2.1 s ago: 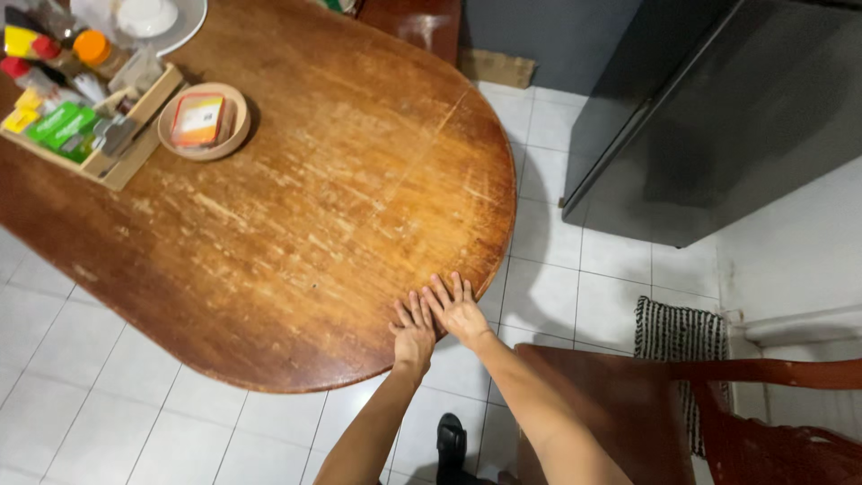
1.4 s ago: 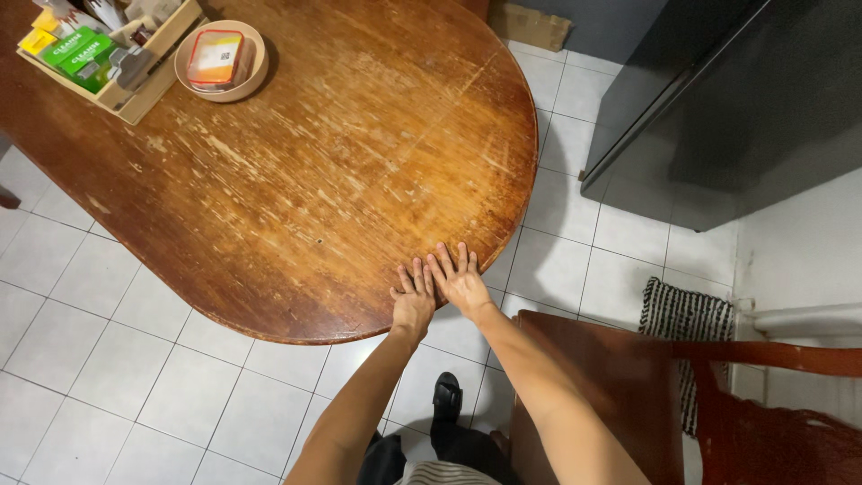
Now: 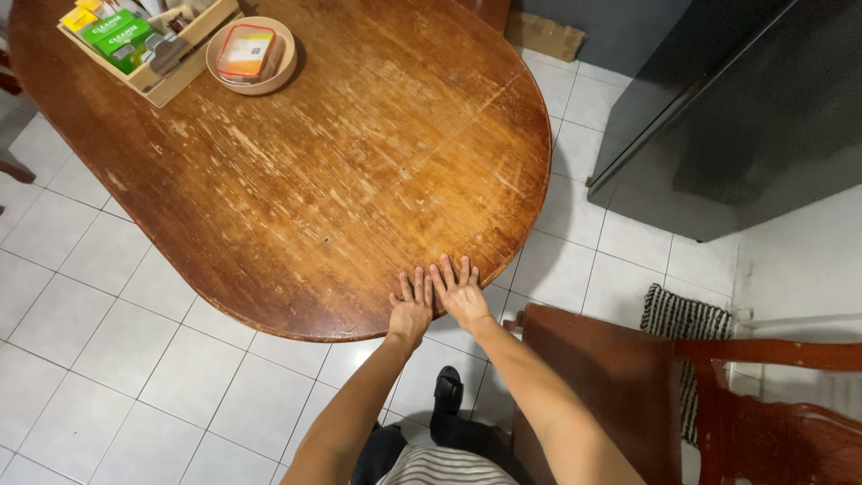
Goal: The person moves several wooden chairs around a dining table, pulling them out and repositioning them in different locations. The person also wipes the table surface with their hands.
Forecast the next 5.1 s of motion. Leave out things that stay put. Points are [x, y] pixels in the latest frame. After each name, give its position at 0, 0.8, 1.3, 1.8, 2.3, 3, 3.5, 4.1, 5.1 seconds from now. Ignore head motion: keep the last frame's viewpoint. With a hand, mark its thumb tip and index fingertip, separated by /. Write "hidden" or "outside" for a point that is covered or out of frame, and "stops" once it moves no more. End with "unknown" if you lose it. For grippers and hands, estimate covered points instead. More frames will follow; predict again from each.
oval wooden dining table: [283, 115] [306, 114] [306, 114] [306, 114] [306, 114] [306, 114] [306, 114] [306, 114] [254, 142]
left hand: [415, 318]/[426, 276] [277, 341]/[249, 304] [137, 333]/[104, 295] [6, 224]/outside outside outside outside outside outside
right hand: [450, 293]/[433, 264] [403, 280]/[397, 245] [212, 288]/[197, 253] [123, 167]/[133, 140] [54, 77]/[51, 44] outside outside outside outside

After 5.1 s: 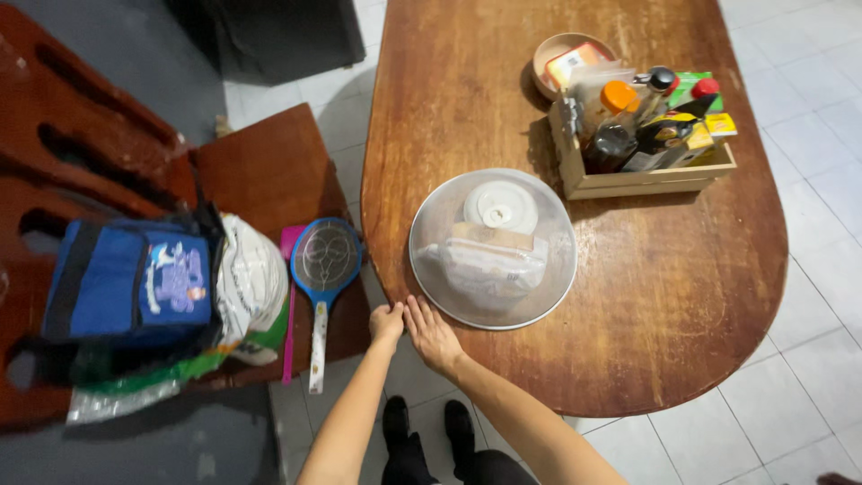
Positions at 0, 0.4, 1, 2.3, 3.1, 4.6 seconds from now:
oval wooden dining table: [566, 155] [546, 145] [533, 148] [467, 77] stops
left hand: [401, 298]/[399, 307] [402, 299]/[397, 309] [394, 302]/[395, 317] [583, 215]/[581, 188] [689, 174]/[689, 149] outside
right hand: [419, 332]/[406, 301] [418, 332]/[407, 303] [409, 334]/[399, 305] [624, 277]/[651, 246] [764, 211]/[782, 177] outside

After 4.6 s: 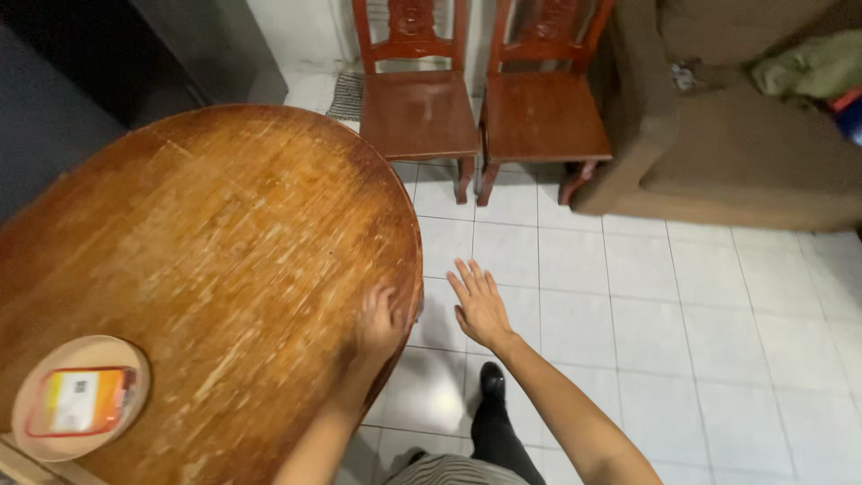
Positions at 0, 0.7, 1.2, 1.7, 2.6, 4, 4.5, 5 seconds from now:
oval wooden dining table: [189, 303] [189, 303] [189, 303] [189, 303] [160, 335] [165, 311] [170, 293] [170, 291]
left hand: [398, 312]/[390, 289] [359, 215]/[342, 203] [345, 173]/[311, 169] [362, 167]/[326, 162] [369, 171]/[332, 167] [375, 171]/[339, 162] [394, 169]/[351, 167] [395, 188]/[362, 183]
right hand: [460, 308]/[451, 273] [393, 182]/[368, 167] [335, 156]/[307, 153] [335, 151]/[312, 159] [337, 156]/[314, 160] [350, 156]/[327, 161] [361, 132]/[337, 148] [357, 141]/[340, 157]

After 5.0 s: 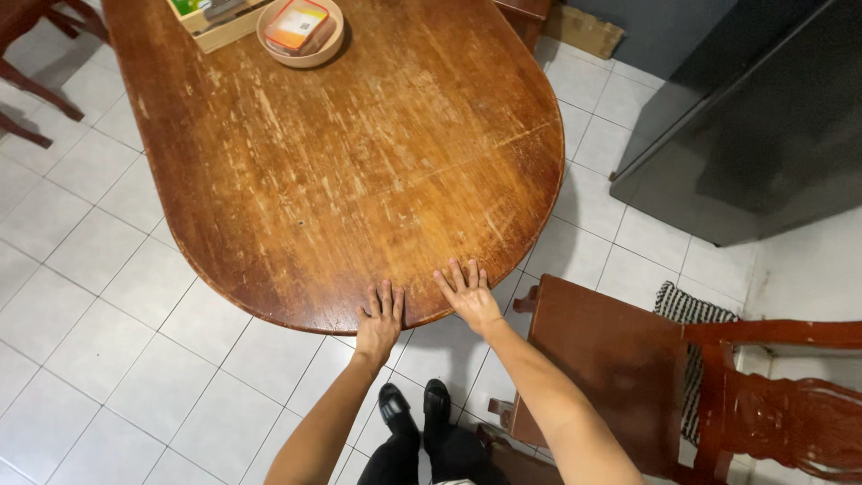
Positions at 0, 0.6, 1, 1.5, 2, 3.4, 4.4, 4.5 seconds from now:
oval wooden dining table: [337, 101] [330, 99] [329, 100] [336, 106] [345, 111] [347, 132] [340, 125] [339, 128]
left hand: [387, 323]/[397, 286] [382, 329]/[394, 290] [377, 334]/[392, 292] [370, 339]/[388, 297] [374, 337]/[388, 300] [373, 323]/[379, 327] [360, 333]/[367, 343] [362, 334]/[368, 344]
right hand: [465, 295]/[436, 269] [463, 299]/[434, 272] [459, 301]/[432, 275] [457, 311]/[429, 282] [458, 315]/[430, 285] [454, 296]/[454, 300] [439, 310]/[441, 313] [440, 311]/[442, 313]

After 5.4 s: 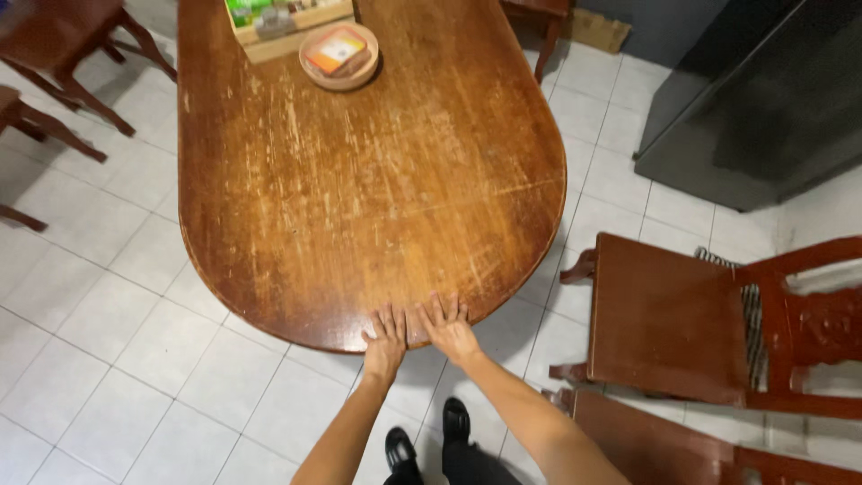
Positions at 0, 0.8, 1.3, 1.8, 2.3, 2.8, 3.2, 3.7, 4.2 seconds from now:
oval wooden dining table: [364, 128] [360, 123] [368, 124] [378, 122] [362, 93] stops
left hand: [394, 335]/[400, 305] [366, 345]/[380, 311] [357, 345]/[372, 315] [345, 351]/[365, 317] [422, 312]/[406, 264] [479, 219]/[459, 187] [469, 168]/[449, 142] [496, 90]/[481, 62] [502, 59]/[490, 34]
right hand: [438, 329]/[418, 300] [423, 342]/[399, 309] [411, 346]/[392, 312] [404, 352]/[387, 313] [435, 308]/[435, 273] [528, 219]/[534, 185] [516, 164]/[521, 138] [542, 112]/[547, 89] [562, 29]/outside

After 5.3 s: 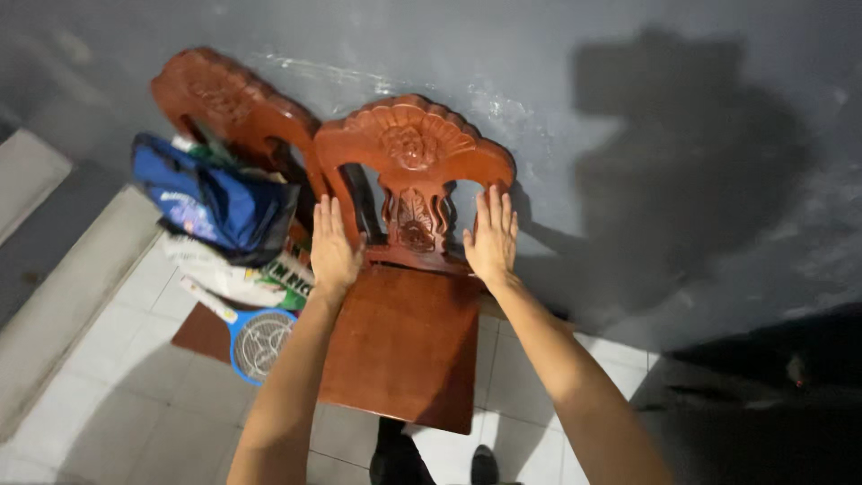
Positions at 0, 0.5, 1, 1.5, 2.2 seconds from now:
carved wooden chair: [407, 276] [422, 283] [427, 289] [419, 294] [384, 283]
left hand: [364, 233]/[330, 197] [356, 194]/[322, 154] [363, 197]/[335, 155] [357, 199]/[327, 162] [456, 230]/[456, 236]
right hand: [467, 231]/[481, 191] [504, 214]/[532, 186] [512, 226]/[554, 209] [501, 237]/[541, 220] [484, 260]/[506, 229]

